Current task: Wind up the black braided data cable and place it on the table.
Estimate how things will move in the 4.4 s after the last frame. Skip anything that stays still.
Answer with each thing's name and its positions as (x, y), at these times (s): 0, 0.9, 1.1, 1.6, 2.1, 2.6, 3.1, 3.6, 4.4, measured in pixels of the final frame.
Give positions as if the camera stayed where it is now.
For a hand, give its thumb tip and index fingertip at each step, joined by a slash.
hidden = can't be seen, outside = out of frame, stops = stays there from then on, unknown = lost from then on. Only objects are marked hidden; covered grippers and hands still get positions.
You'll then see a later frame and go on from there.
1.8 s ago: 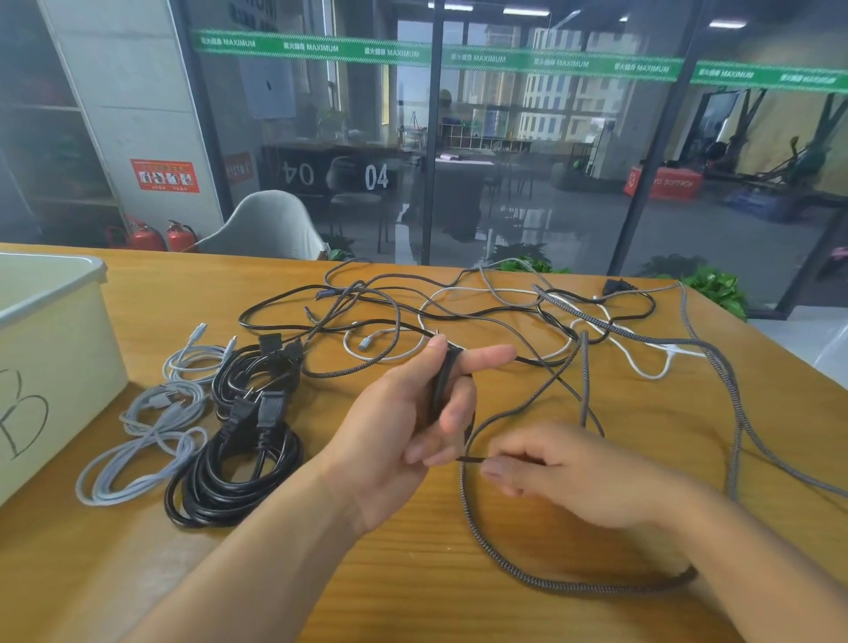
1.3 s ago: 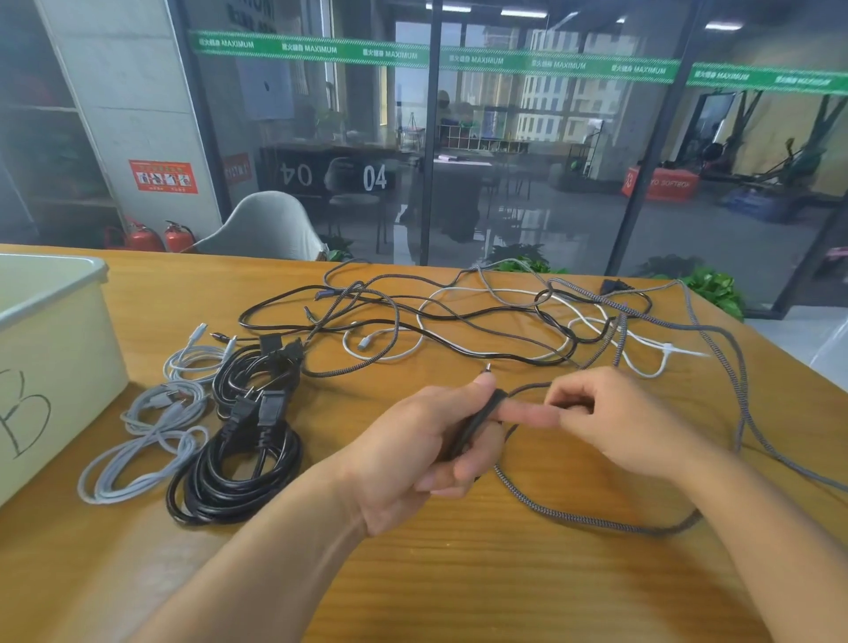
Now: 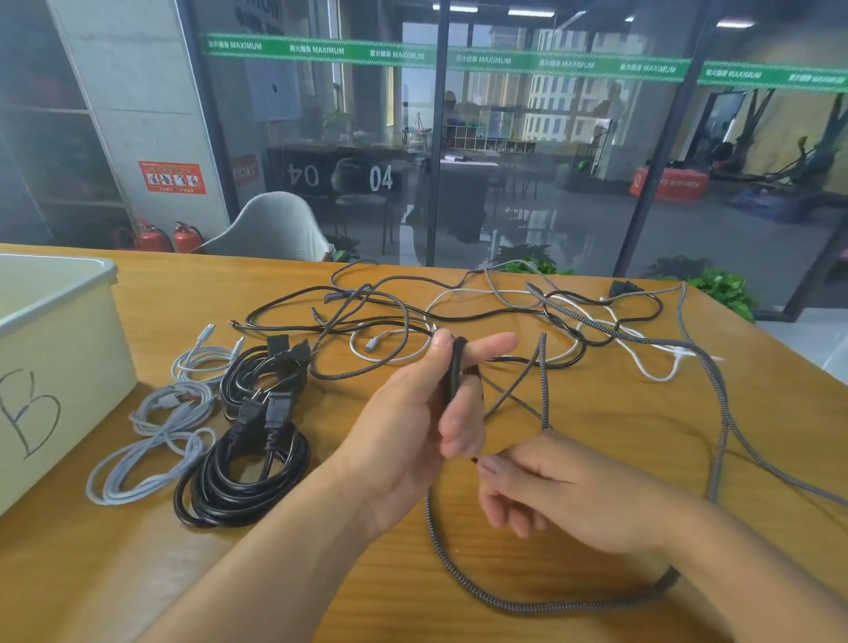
black braided data cable: (454, 374) (486, 408) (482, 402) (462, 394) (508, 458) (482, 432) (473, 401) (429, 384) (465, 390)
left hand: (452, 332)/(522, 346) (484, 367)/(546, 413) (481, 363)/(546, 406) (454, 345)/(521, 381) (516, 416)/(563, 492) (493, 386)/(539, 457) (473, 356)/(503, 374) (419, 328)/(464, 334) (449, 347)/(504, 388)
right hand: (475, 456)/(500, 519) (547, 434)/(574, 445) (555, 425)/(575, 434) (495, 493)/(491, 498) (518, 458)/(543, 484) (509, 393)/(539, 425) (495, 419)/(505, 463) (470, 424)/(443, 437) (552, 420)/(547, 414)

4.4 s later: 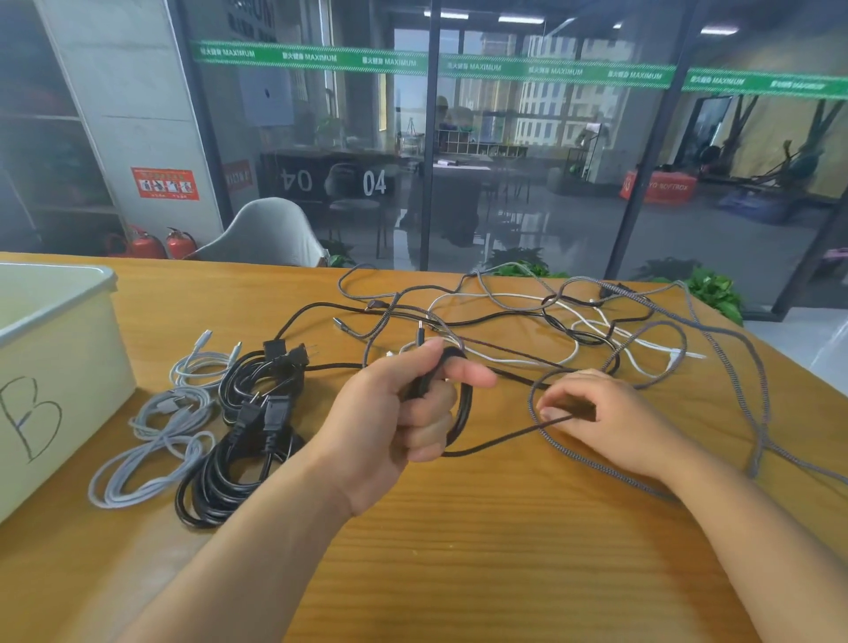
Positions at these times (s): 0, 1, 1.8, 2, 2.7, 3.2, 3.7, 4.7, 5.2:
black braided data cable: (457, 391) (494, 426) (472, 432) (465, 397) (424, 368) (441, 379) (416, 396) (487, 449) (479, 453)
left hand: (441, 349)/(493, 388) (487, 387)/(543, 436) (493, 384)/(509, 446) (493, 379)/(490, 441) (430, 368)/(456, 398) (448, 378)/(446, 421) (411, 349)/(439, 389) (508, 415)/(527, 476) (503, 424)/(524, 482)
right hand: (543, 419)/(538, 414) (521, 436)/(545, 454) (504, 393)/(519, 438) (508, 410)/(507, 451) (502, 420)/(504, 427) (543, 404)/(543, 403) (538, 487)/(532, 482) (515, 452)/(534, 457) (555, 351)/(558, 395)

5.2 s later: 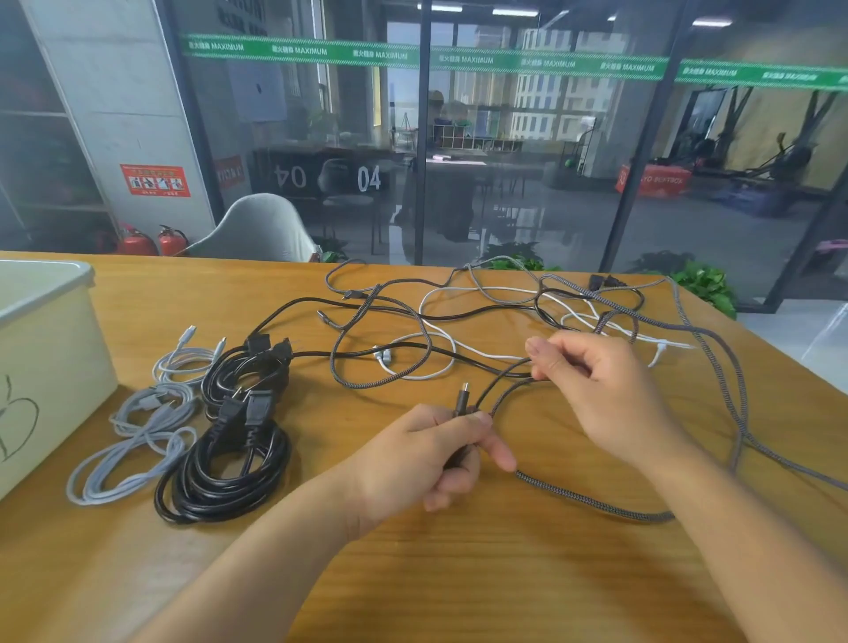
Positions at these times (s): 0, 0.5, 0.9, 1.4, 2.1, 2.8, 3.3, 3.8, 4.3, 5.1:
black braided data cable: (460, 444) (424, 410) (407, 388) (438, 406) (475, 438) (456, 416) (439, 404) (446, 419) (452, 418) (447, 423)
left hand: (484, 415)/(505, 472) (436, 370)/(476, 413) (411, 343)/(463, 384) (426, 363)/(478, 446) (467, 373)/(478, 442) (424, 340)/(430, 369) (397, 332)/(415, 357) (412, 340)/(426, 366) (424, 344)/(435, 373) (421, 351)/(418, 379)
right hand: (535, 341)/(540, 385) (449, 415)/(447, 458) (485, 381)/(479, 345) (546, 328)/(514, 318) (507, 348)/(479, 378) (528, 343)/(503, 337) (482, 396)/(463, 393) (483, 426)/(439, 412) (459, 383)/(442, 374) (571, 322)/(543, 328)

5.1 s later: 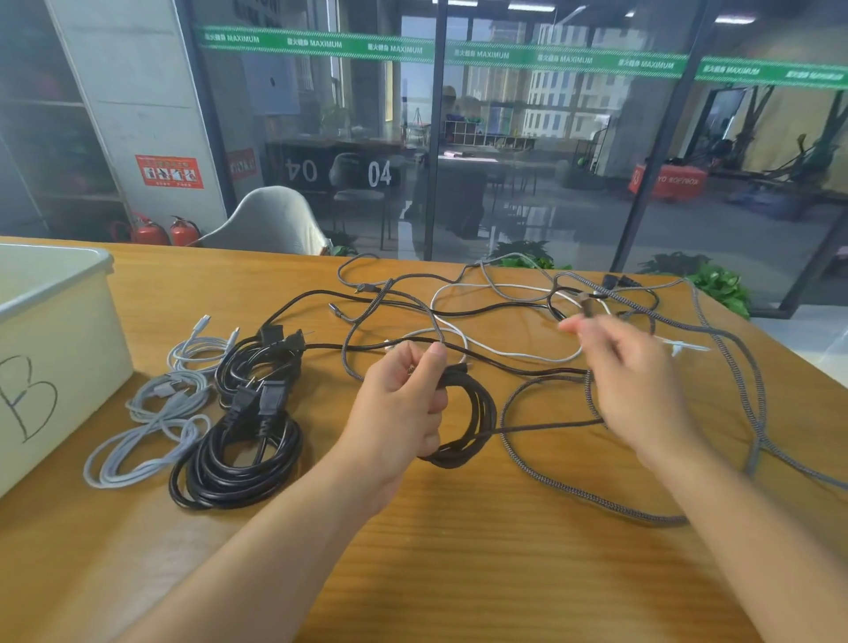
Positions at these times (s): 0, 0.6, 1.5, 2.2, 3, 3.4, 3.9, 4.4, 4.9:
right hand: (589, 320)/(560, 326) (473, 398)/(449, 402) (462, 425)/(471, 380) (482, 379)/(494, 377) (541, 346)/(542, 353) (507, 365)/(497, 383) (494, 414)/(481, 398) (484, 420)/(464, 409) (473, 442)/(475, 390)

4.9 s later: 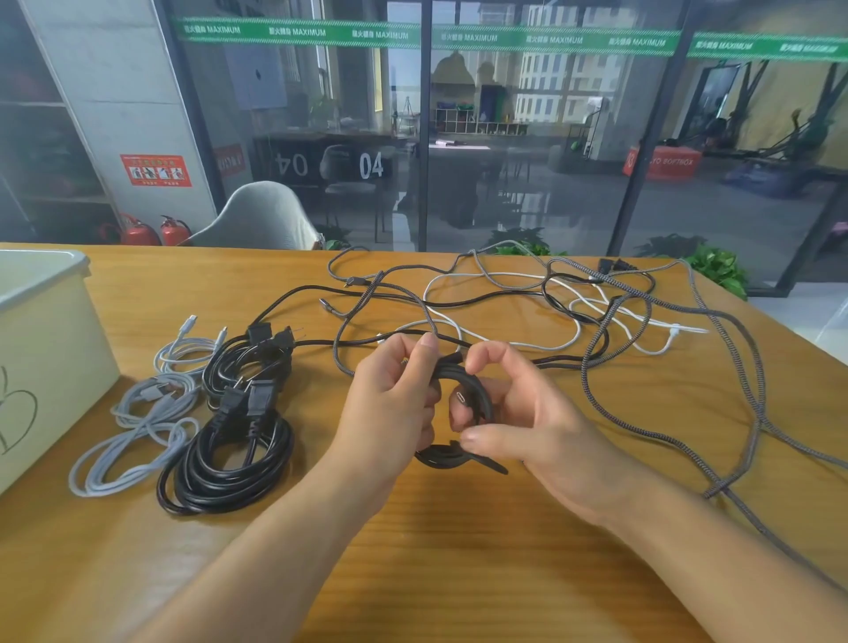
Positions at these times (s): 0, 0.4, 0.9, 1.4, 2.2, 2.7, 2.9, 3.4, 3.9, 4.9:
black braided data cable: (456, 416) (453, 419) (467, 405) (454, 404) (471, 399) (491, 391) (500, 393) (494, 401) (476, 421) (468, 420)
left hand: (429, 336)/(434, 372) (429, 339)/(435, 372) (439, 336)/(439, 375) (420, 337)/(427, 364) (435, 354)/(455, 365) (445, 366)/(468, 356) (464, 373)/(483, 377) (481, 390)/(476, 355) (476, 399)/(470, 366) (464, 381)/(478, 363)
right hand: (466, 436)/(466, 382) (456, 391)/(462, 386) (547, 312)/(547, 311) (513, 344)/(501, 345) (492, 366)/(487, 338) (510, 352)/(512, 326) (513, 349)/(514, 325) (505, 360)/(507, 332) (497, 362)/(506, 284) (491, 366)/(489, 364)

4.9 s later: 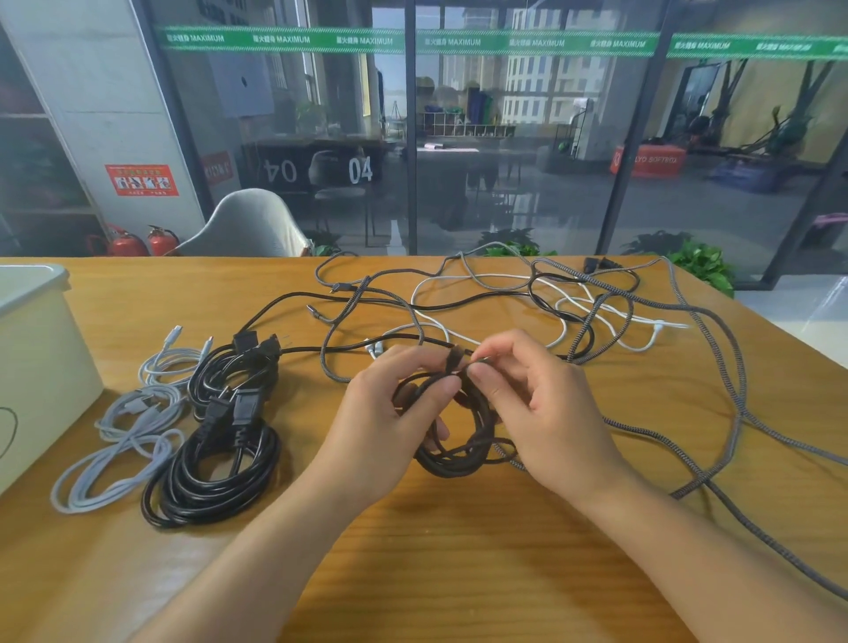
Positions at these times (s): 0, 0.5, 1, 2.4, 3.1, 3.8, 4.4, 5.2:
black braided data cable: (453, 422) (446, 415) (445, 413) (444, 406) (440, 412) (300, 445) (61, 542) (136, 509)
left hand: (448, 383)/(462, 365) (432, 373)/(444, 366) (437, 377)/(450, 359) (432, 397)/(428, 358) (449, 434)/(412, 358) (297, 497)/(266, 400) (34, 602)/(20, 487) (166, 506)/(116, 418)
right hand: (474, 367)/(472, 366) (470, 372)/(464, 361) (470, 370)/(452, 369) (467, 383)/(458, 363) (453, 444)/(451, 366) (323, 497)/(333, 382) (69, 588)/(113, 458) (214, 477)/(241, 391)

